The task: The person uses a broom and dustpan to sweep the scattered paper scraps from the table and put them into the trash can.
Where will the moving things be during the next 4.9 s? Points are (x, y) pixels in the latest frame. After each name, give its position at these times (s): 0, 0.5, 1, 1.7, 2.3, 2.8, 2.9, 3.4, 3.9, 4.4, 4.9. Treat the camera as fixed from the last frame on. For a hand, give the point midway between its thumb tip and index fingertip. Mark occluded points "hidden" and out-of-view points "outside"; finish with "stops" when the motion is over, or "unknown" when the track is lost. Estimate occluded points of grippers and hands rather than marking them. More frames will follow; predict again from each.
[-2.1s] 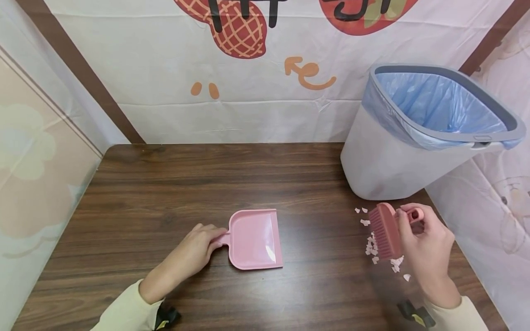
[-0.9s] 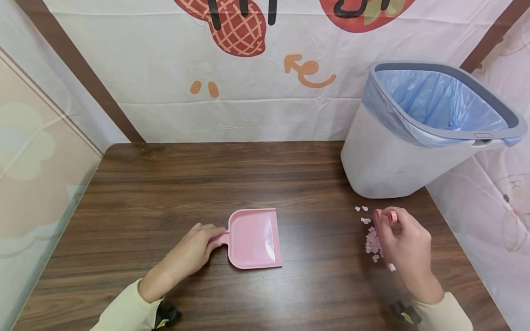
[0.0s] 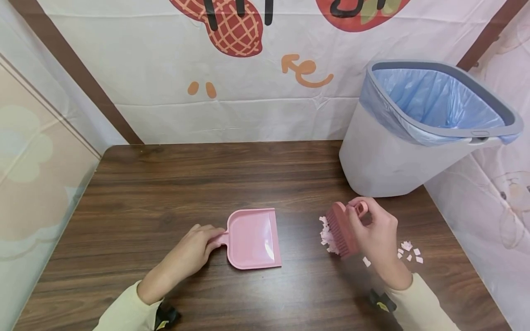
small pink hand broom: (344, 228) (336, 203) (333, 212) (355, 227) (367, 260) (348, 243) (343, 241) (330, 215) (336, 222) (357, 226) (353, 234)
right hand: (340, 205) (335, 200) (333, 213) (358, 219) (361, 241) (348, 228) (348, 225) (333, 215) (335, 214) (358, 208) (347, 219)

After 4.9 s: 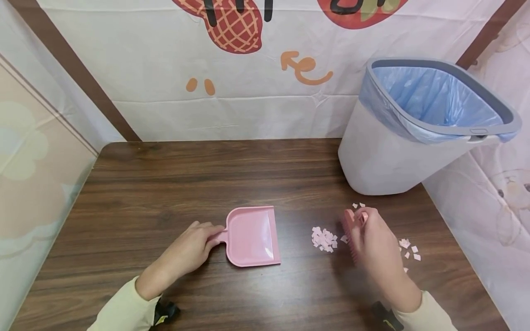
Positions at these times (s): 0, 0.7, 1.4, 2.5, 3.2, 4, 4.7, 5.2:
small pink hand broom: (352, 232) (334, 233) (325, 217) (325, 224) (305, 224) (284, 231) (273, 235) (300, 228)
larger pile of paper scraps: (325, 239) (316, 237) (316, 238) (315, 238) (299, 238) (277, 243) (260, 245) (259, 246)
right hand: (346, 217) (338, 214) (319, 216) (315, 218) (294, 218) (277, 220) (271, 219) (300, 209)

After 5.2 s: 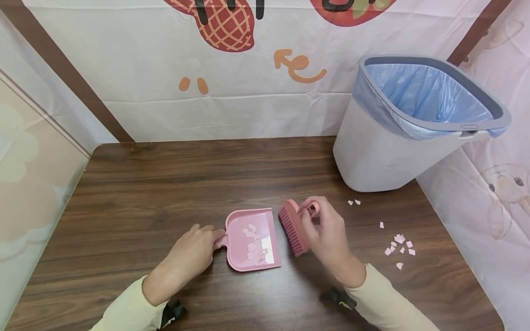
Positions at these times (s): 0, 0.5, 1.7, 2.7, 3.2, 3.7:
pink dustpan: (251, 240) (250, 240) (250, 240) (256, 225) (263, 197) (272, 147)
small pink hand broom: (296, 226) (320, 227) (383, 229) stops
larger pile of paper scraps: (255, 246) (255, 246) (255, 246) (260, 233) (268, 206) (278, 157)
left hand: (210, 239) (211, 239) (210, 239) (217, 223) (220, 195) (226, 144)
right hand: (295, 208) (323, 204) (397, 206) stops

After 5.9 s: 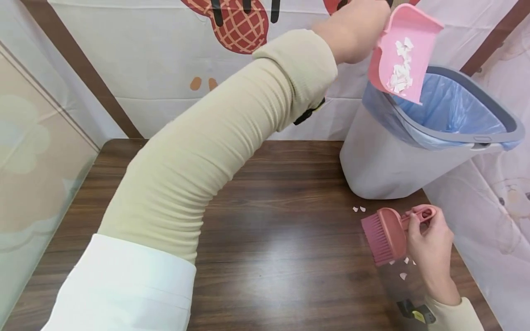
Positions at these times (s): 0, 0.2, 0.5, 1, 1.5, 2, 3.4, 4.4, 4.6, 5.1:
pink dustpan: (404, 53) (413, 51) (440, 57) (454, 71) (457, 60) (423, 59) (318, 123) (259, 208) (253, 223) (254, 241)
small pink hand broom: (388, 234) (388, 234) (388, 233) (388, 233) (388, 234) (388, 234) (388, 235) (387, 235) (386, 235) (376, 208)
larger pile of paper scraps: (402, 70) (400, 91) (401, 95) hidden hidden hidden hidden hidden hidden hidden
left hand: (374, 30) (396, 25) (413, 31) (427, 40) (419, 26) (378, 37) (271, 120) (216, 207) (212, 221) (215, 238)
right hand: (403, 211) (404, 211) (404, 211) (404, 211) (404, 212) (404, 212) (404, 212) (403, 213) (400, 213) (380, 207)

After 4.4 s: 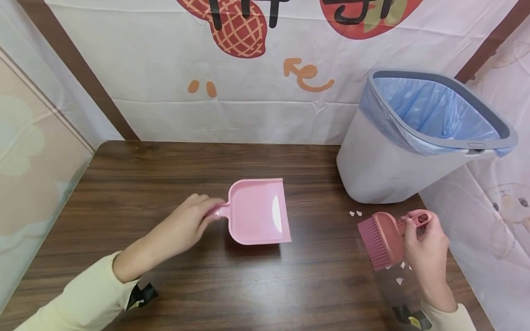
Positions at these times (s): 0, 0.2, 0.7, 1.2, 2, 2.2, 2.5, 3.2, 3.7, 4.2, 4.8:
pink dustpan: (257, 211) (250, 227) (251, 245) stops
small pink hand broom: (384, 239) (383, 238) (373, 212) (361, 208) (367, 226) (371, 234) (382, 233) (432, 244) (414, 245) (383, 235) (359, 237)
smaller pile of paper scraps: hidden hidden (400, 258) (400, 258) (400, 258) (400, 258) (400, 258) (400, 258) (398, 257) (375, 246) (353, 243)
left hand: (212, 210) (209, 224) (211, 242) stops
right hand: (400, 217) (396, 217) (377, 211) (364, 216) (378, 229) (383, 233) (399, 229) (430, 229) (402, 232) (373, 226) (352, 215)

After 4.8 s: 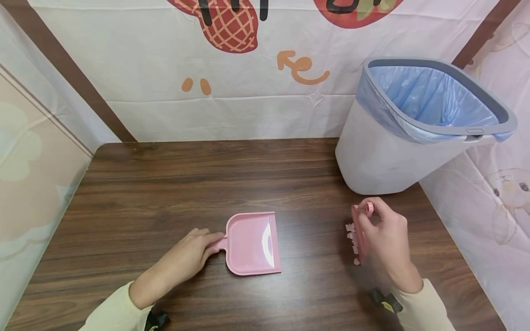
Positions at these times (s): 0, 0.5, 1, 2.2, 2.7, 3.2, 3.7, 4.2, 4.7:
small pink hand broom: (359, 230) (340, 225) (333, 206) (325, 220) (341, 249) (338, 244) (337, 227) (355, 216) (347, 227)
smaller pile of paper scraps: (352, 236) (328, 231) (321, 230) (325, 237) stops
right hand: (351, 208) (334, 204) (329, 191) (335, 219) (340, 226) (332, 224) (337, 205) (360, 194) (341, 205)

